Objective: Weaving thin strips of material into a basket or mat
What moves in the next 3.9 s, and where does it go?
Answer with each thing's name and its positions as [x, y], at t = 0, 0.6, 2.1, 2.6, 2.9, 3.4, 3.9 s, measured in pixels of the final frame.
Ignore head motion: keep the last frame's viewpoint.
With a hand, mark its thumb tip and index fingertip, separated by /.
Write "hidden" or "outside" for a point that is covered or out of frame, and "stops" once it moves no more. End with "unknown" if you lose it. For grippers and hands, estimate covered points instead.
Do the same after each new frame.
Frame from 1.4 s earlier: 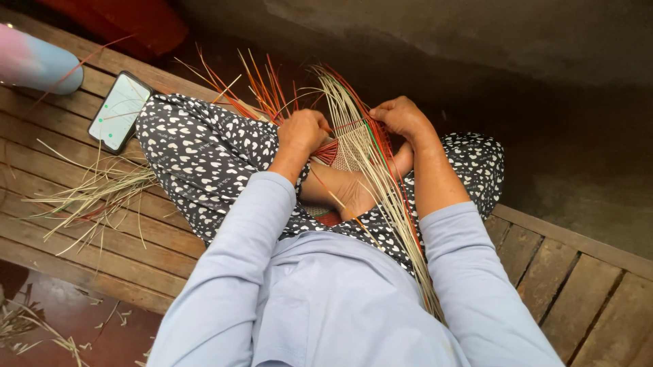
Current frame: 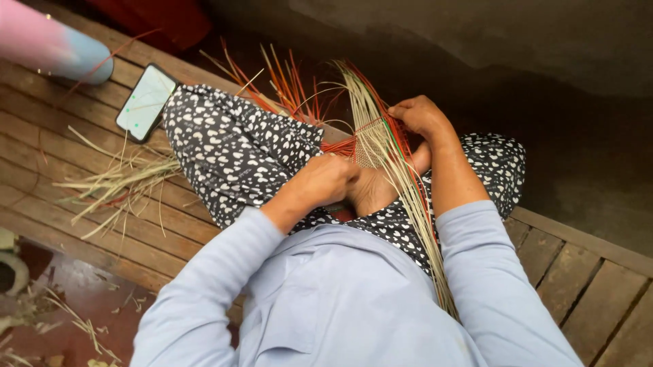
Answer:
left hand: [347, 177]/[346, 180] [209, 89]/[205, 90] [348, 128]/[342, 127] [339, 119]/[335, 117] [352, 130]/[346, 127] [356, 135]/[354, 128] [348, 129]/[347, 125]
right hand: [387, 112]/[387, 113] [398, 122]/[397, 130] [375, 83]/[374, 51] [371, 138]/[365, 131] [352, 140]/[357, 137] [350, 119]/[361, 124] [354, 133]/[361, 127]

